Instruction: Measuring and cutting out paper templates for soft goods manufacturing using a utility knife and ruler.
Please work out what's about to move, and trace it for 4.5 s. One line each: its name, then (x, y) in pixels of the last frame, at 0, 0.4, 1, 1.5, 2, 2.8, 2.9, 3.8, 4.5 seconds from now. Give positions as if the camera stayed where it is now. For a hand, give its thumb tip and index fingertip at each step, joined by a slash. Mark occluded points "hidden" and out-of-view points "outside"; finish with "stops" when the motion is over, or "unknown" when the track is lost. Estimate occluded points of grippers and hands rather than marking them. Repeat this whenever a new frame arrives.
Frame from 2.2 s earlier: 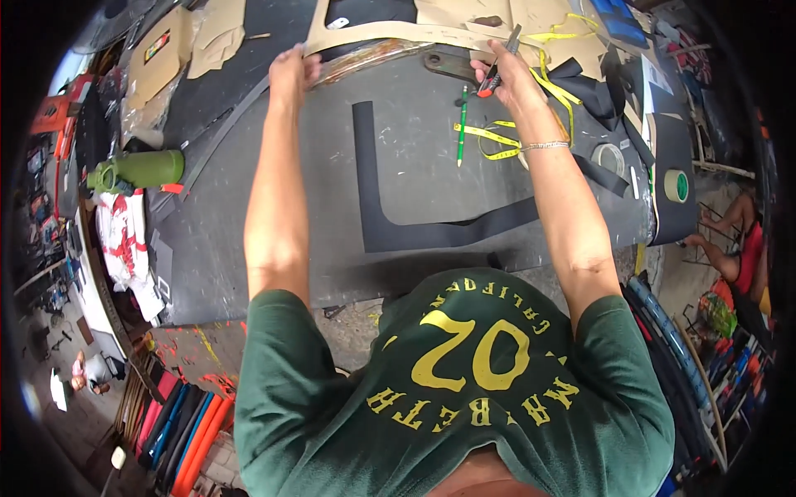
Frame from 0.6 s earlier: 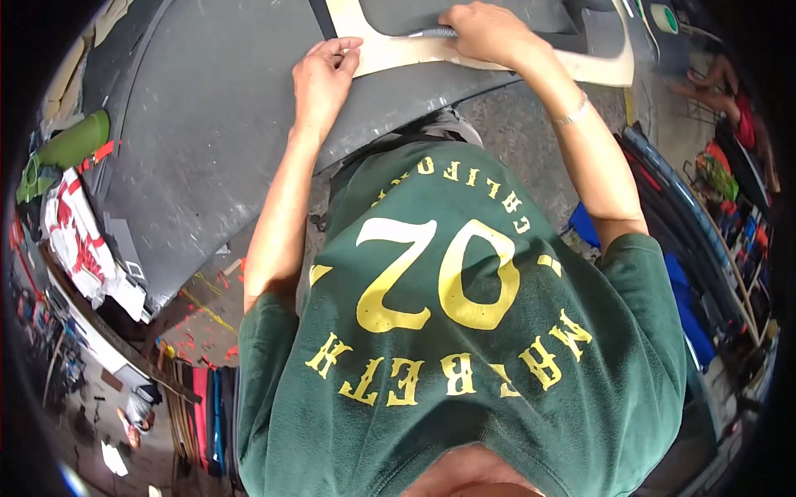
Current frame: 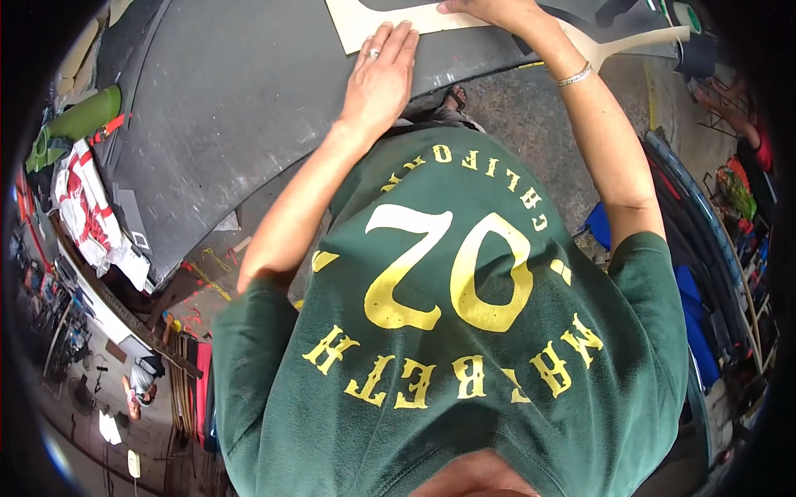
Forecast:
tan U-shaped paper template: (466, 17) (453, 15) (458, 9) (458, 8) (444, 10) (436, 11) (464, 7) (471, 7) (468, 13)
utility knife with red end: hidden hidden hidden hidden hidden (446, 11) (450, 37) (454, 36) (431, 50)
left hand: (414, 60)/(418, 32) (409, 61)/(407, 31) (404, 55)/(406, 29) (396, 29)/(418, 15) (400, 54)/(414, 22) (393, 30)/(407, 22) stops
right hand: (454, 9)/outside (446, 6)/outside (448, 1)/outside (445, 1)/outside (439, 2)/outside (448, 16)/(463, 7) (455, 43)/(467, 38) (463, 47)/(472, 43) (439, 59)/(450, 51)

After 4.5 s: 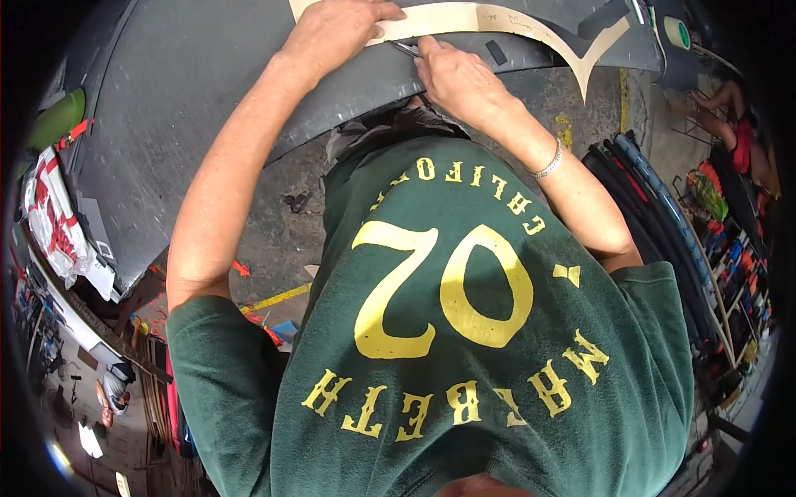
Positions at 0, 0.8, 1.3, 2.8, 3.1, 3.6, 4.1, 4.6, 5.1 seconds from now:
tan U-shaped paper template: (460, 17) (517, 28) (513, 28) (534, 27) (539, 20) (550, 22) (561, 18) (539, 16) (553, 21)
utility knife with red end: (417, 53) (489, 77) (475, 70) (500, 72) (561, 111) (646, 78) (617, 72) (642, 51) (639, 39)
left hand: (383, 31)/(394, 18) (466, 31)/(497, 27) (484, 22)/(505, 20) (499, 24)/(519, 29) (500, 14)/(518, 21) (516, 22)/(531, 23) (546, 28)/(554, 23) (561, 39)/(583, 36) (561, 34)/(591, 33)
right hand: (424, 63)/(436, 55) (484, 77)/(483, 85) (474, 67)/(485, 77) (501, 69)/(507, 73) (574, 88)/(567, 96) (650, 61)/(655, 59) (651, 65)/(617, 38) (639, 42)/(636, 38) (633, 41)/(638, 39)

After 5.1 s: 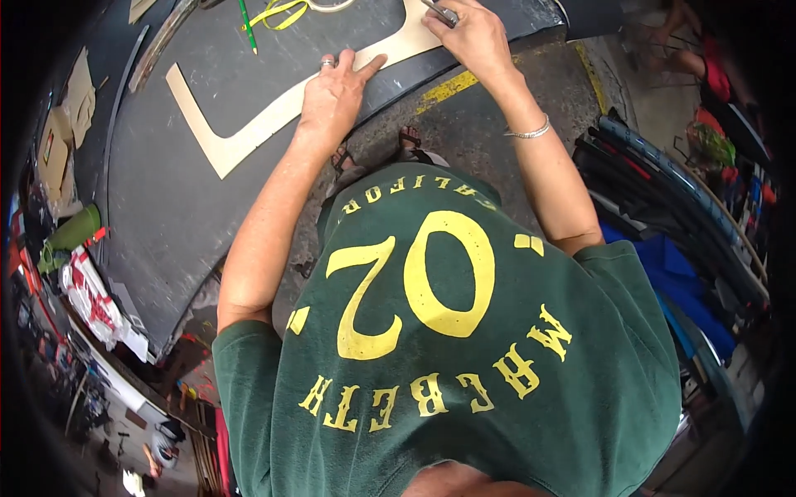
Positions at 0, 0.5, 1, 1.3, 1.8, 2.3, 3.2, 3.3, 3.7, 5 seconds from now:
tan U-shaped paper template: (326, 82) (327, 77) (331, 72) (330, 74) (330, 72) (333, 72) (339, 71) (343, 73) (361, 84) (334, 75)
utility knife with red end: (445, 16) (453, 21) hidden hidden hidden hidden (486, 42) (487, 40) (507, 42) (395, 71)
left hand: (351, 83)/(389, 54) (343, 83)/(379, 54) (354, 79)/(371, 56) (356, 79)/(376, 56) (356, 79)/(373, 57) (359, 83)/(371, 61) (359, 80)/(359, 75) (363, 80)/(365, 74) (367, 90)/(379, 80) (341, 75)/(350, 66)
right hand: (436, 26)/(447, 17) (431, 24)/(439, 23) (440, 30)/(452, 22) (444, 32)/(448, 13) (452, 32)/(450, 13) (455, 30)/(462, 20) (459, 32)/(460, 24) (459, 32)/(464, 23) (487, 52)/(499, 50) (395, 78)/(408, 70)

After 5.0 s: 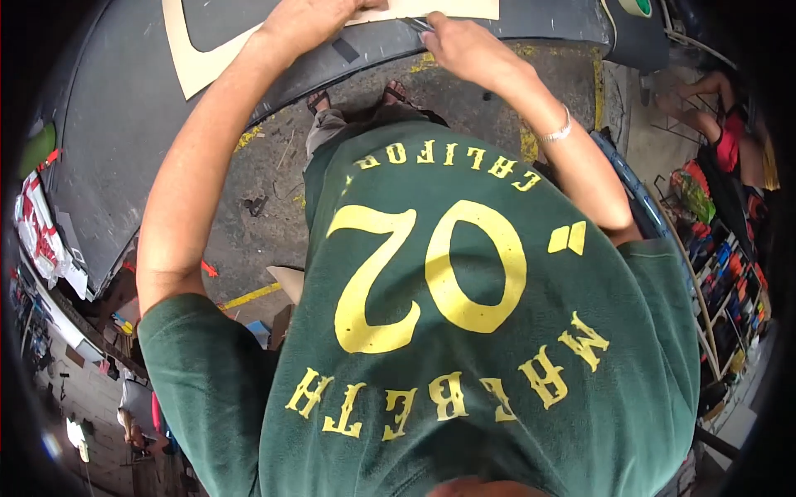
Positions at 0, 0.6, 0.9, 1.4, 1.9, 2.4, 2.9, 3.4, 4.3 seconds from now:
tan U-shaped paper template: (361, 12) (365, 16) (379, 15) (412, 58) (395, 67) (404, 65) (410, 71) (405, 74) (397, 80)
utility knife with red end: (427, 29) (394, 31) (405, 35) (447, 114) (441, 125) (453, 131) (451, 123) (453, 124) (506, 153)
left hand: (369, 15)/(383, 9) (364, 14)/(369, 4) (373, 16)/(382, 6) (453, 48)/(464, 39) (455, 51)/(463, 40) (468, 46)/(466, 39) (471, 56)/(466, 45) (468, 59)/(462, 46) (423, 86)/(445, 44)
right hand: (426, 36)/(440, 32) (404, 39)/(412, 33) (413, 47)/(423, 42) (447, 91)/(452, 100) (443, 94)/(457, 102) (472, 100)/(476, 112) (467, 97)/(470, 109) (460, 97)/(472, 108) (491, 136)/(495, 138)

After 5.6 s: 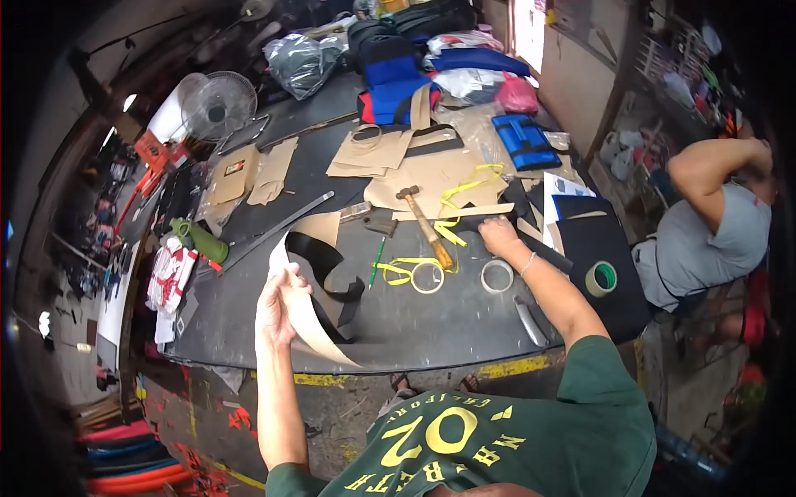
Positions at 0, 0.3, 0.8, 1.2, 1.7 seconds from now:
tan U-shaped paper template: (296, 304) (337, 296) (345, 264) (410, 289) (634, 384)
black U-shaped fabric strip: (321, 271) (343, 254) (354, 294) (418, 359) (651, 405)
black fabric offcut: (537, 248) (496, 205) (412, 195) hidden hidden
left hand: (292, 278)/(301, 256) (317, 261)/(327, 239) (338, 218)/(355, 214) (407, 309)/(452, 256) (625, 409)/(644, 355)
right hand: (491, 237)/(488, 234) (459, 178)/(460, 175) (462, 186)/(481, 186) (409, 304)/(421, 283) (666, 369)/(664, 353)

